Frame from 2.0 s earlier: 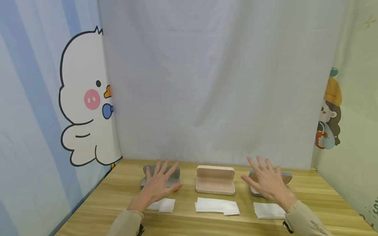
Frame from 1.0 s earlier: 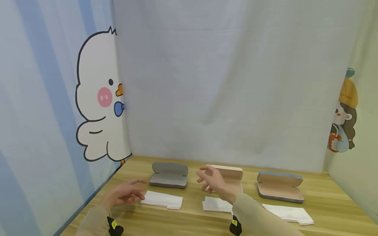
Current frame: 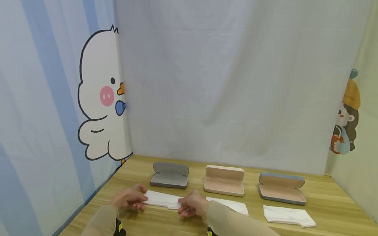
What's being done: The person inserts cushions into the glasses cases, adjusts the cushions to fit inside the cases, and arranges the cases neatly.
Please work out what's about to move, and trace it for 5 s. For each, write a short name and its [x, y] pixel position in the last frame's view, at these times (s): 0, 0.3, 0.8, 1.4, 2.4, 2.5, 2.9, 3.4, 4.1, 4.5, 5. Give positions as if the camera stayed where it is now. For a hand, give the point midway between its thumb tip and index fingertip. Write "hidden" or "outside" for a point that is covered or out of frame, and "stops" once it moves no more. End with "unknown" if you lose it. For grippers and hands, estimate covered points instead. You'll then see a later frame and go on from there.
folded white cloth cushion: [163, 200] [164, 200] [164, 199] [169, 192] [167, 177] [167, 177] [168, 179] stops
left hand: [148, 191] [148, 192] [150, 195] [152, 188] [152, 174] unknown
right hand: [178, 198] [177, 199] [178, 199] [184, 191] [181, 175] [180, 175] [181, 177] stops

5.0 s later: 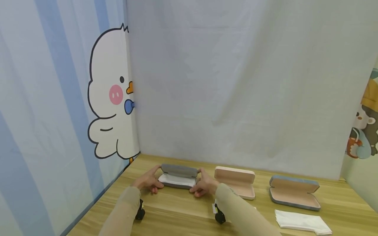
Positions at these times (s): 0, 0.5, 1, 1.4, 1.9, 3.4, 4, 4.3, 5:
folded white cloth cushion: [214, 208] [214, 208] [214, 208] [214, 208] [214, 208] [214, 208] [236, 209] stops
left hand: [161, 172] [162, 172] [163, 173] [163, 173] [163, 174] [213, 195] [216, 199] [217, 201] [215, 198]
right hand: [191, 178] [191, 178] [190, 178] [190, 177] [190, 177] [245, 192] [251, 206] stops

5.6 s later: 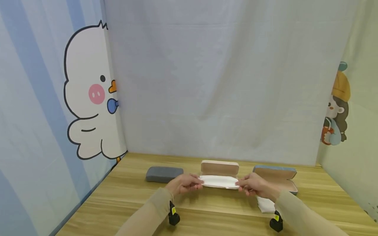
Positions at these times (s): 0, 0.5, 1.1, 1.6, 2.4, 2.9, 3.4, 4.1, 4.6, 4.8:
right hand: [231, 181] [229, 175] [228, 178] [231, 180] [229, 172] [229, 174] stops

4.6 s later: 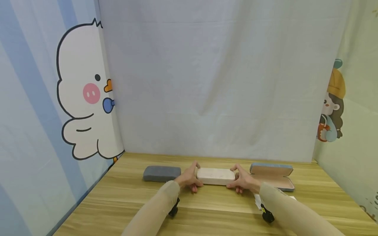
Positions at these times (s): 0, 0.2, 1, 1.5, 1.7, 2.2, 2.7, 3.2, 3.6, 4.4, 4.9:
folded white cloth cushion: [258, 201] [258, 201] [258, 201] [258, 201] [258, 201] [258, 201] [278, 203] [280, 202] [278, 196] [278, 193] [277, 189]
left hand: [199, 174] [199, 174] [208, 171] [238, 187] [245, 190] [250, 194] [253, 195] [255, 199] [254, 192] [252, 188] [252, 184]
right hand: [224, 174] [224, 174] [232, 164] [262, 167] [276, 173] [286, 194] [288, 199] [286, 200] [285, 194] [289, 192] [286, 187]

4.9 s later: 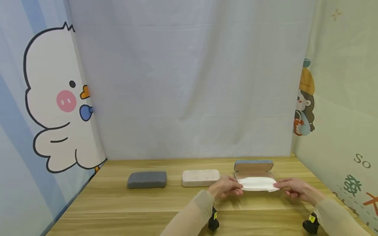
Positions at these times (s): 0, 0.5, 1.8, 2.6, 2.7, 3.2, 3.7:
folded white cloth cushion: [258, 184] [255, 175] [254, 178] [255, 178] [255, 178] [254, 179] hidden
left hand: [236, 182] [235, 173] [231, 174] unknown
right hand: [267, 181] [264, 171] [262, 174] [264, 173] stops

